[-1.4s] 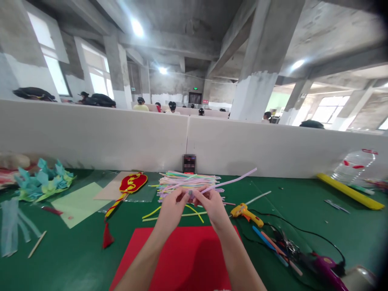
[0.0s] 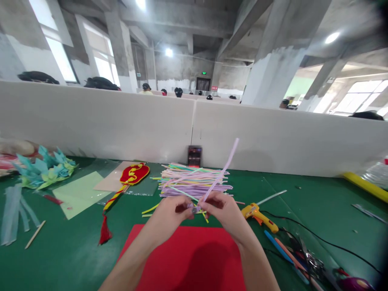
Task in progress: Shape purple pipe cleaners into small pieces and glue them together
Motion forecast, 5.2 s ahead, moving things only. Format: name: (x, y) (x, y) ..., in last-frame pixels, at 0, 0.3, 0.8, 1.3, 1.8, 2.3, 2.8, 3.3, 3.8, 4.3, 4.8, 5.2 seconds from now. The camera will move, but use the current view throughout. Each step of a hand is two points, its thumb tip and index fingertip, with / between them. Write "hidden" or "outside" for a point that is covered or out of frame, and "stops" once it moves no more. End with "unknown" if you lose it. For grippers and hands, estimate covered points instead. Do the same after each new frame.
purple pipe cleaner with coiled end: (210, 191) (216, 198) (223, 206) (217, 197) (215, 191) (215, 190) (216, 188) (218, 190) (217, 188) (218, 192) (215, 220) (208, 211)
left hand: (194, 210)/(194, 216) (197, 213)/(196, 219) (197, 201)/(196, 187) (194, 201)/(194, 212) (195, 205)/(199, 214) (198, 208)/(199, 212) (199, 210)/(201, 214) (201, 210)/(203, 214) (204, 213)/(205, 219) (205, 214)/(205, 221) (195, 205)/(194, 211) (189, 202)/(192, 207)
right hand: (201, 204)/(200, 204) (199, 212)/(200, 212) (201, 198)/(198, 196) (202, 202)/(203, 197) (203, 201)/(205, 198) (202, 202)/(206, 200) (208, 198)/(208, 198) (207, 200)/(209, 201) (209, 201)/(209, 202) (210, 205)/(211, 202) (221, 205)/(208, 198) (202, 202)/(201, 198)

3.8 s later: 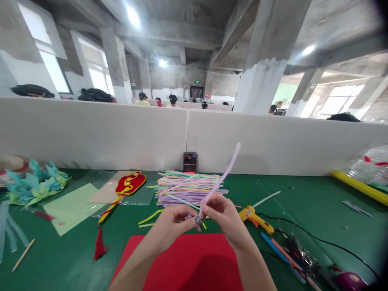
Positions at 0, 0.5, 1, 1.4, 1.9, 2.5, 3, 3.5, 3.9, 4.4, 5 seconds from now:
purple pipe cleaner with coiled end: (211, 193) (212, 197) (209, 224) (203, 216) (198, 219) (194, 220) (188, 223) (191, 223) (194, 224) (189, 222) (197, 216)
left hand: (199, 218)/(201, 224) (201, 219)/(201, 226) (190, 210)/(190, 217) (184, 208)/(188, 213) (186, 208)/(190, 209) (187, 206)/(191, 204) (188, 204)/(192, 206) (189, 203)/(193, 204) (192, 205)/(196, 205) (192, 204)/(194, 206) (196, 219)/(199, 224)
right hand: (203, 206)/(204, 207) (204, 209)/(205, 207) (214, 209)/(202, 203) (197, 208)/(196, 204) (197, 211)/(196, 211) (194, 210)/(194, 212) (192, 210)/(191, 213) (192, 210)/(191, 214) (192, 212)/(192, 216) (197, 208)/(195, 208) (200, 214)/(200, 218)

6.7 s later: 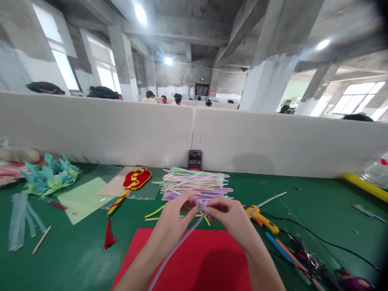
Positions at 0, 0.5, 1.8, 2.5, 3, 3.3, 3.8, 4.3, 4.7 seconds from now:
purple pipe cleaner with coiled end: (198, 221) (200, 222) (181, 193) (185, 199) (188, 201) (191, 205) (186, 199) stops
left hand: (199, 206)/(202, 202) (196, 203)/(201, 202) (186, 193)/(187, 201) (194, 205)/(195, 207) (196, 210)/(200, 208) (198, 214)/(201, 218) (194, 203)/(195, 205) (195, 202)/(195, 203) (196, 200)/(195, 202)
right hand: (205, 209)/(204, 210) (208, 205)/(208, 208) (199, 198)/(200, 203) (201, 208)/(203, 214) (204, 210)/(205, 215) (205, 213)/(206, 218) (202, 207)/(205, 211) (202, 203)/(202, 208) (202, 201)/(204, 209)

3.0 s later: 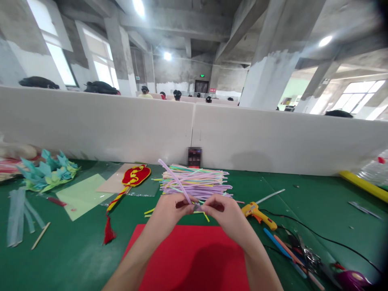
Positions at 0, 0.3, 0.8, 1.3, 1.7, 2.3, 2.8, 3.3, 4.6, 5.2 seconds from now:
purple pipe cleaner with coiled end: (187, 198) (190, 201) (186, 196) (185, 195) (185, 194) (186, 196) (186, 197) (188, 196) (200, 199) (201, 198)
left hand: (196, 206)/(200, 204) (197, 211)/(200, 214) (194, 200)/(194, 202) (195, 198)/(194, 200) (195, 196)/(195, 198) (196, 198)/(194, 199) (197, 199)/(196, 200) (198, 200)/(198, 195) (194, 203)/(198, 203) (194, 199)/(197, 199)
right hand: (203, 207)/(204, 212) (205, 209)/(205, 215) (202, 204)/(205, 208) (202, 200)/(201, 205) (202, 198)/(204, 205) (200, 200)/(202, 208) (199, 198)/(199, 198) (203, 197)/(204, 201) (206, 198)/(208, 204) (206, 196)/(207, 201)

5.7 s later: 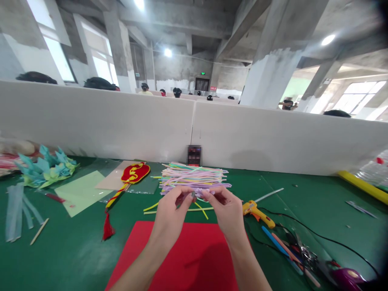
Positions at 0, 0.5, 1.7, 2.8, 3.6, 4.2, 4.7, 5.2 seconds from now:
purple pipe cleaner with coiled end: (198, 194) (202, 193) (196, 192) (196, 193) (194, 188) (200, 199) (200, 206) (201, 206)
left hand: (192, 193)/(195, 193) (197, 196)/(199, 195) (192, 191)/(194, 190) (195, 192)/(196, 189) (187, 189)/(188, 185) (194, 198)/(197, 199) (198, 204)/(201, 206) (199, 204)/(201, 207)
right hand: (205, 192)/(206, 194) (210, 188)/(210, 190) (202, 192)/(202, 196) (201, 192)/(201, 194) (195, 201)/(194, 200) (206, 199)/(205, 196) (203, 203)/(200, 203) (204, 202)/(202, 204)

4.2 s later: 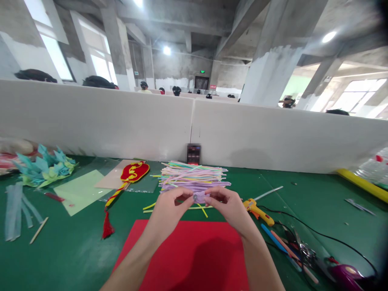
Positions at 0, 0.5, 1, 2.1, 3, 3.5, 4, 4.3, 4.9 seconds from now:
purple pipe cleaner with coiled end: (199, 197) (199, 204) (200, 204) (203, 207) (204, 205) (205, 213) (205, 222) (189, 222) (200, 267)
left hand: (193, 196)/(196, 197) (197, 202)/(200, 205) (197, 202)/(200, 205) (198, 205)/(200, 211) (201, 207)/(203, 201) (203, 216)/(208, 215) (200, 219)/(200, 224) (182, 229)/(182, 229) (190, 274)/(189, 272)
right hand: (205, 197)/(204, 194) (202, 202)/(199, 201) (203, 200)/(201, 203) (209, 203)/(209, 207) (211, 202)/(212, 207) (211, 211)/(211, 213) (209, 219)/(208, 220) (211, 248)/(206, 242) (195, 273)/(192, 269)

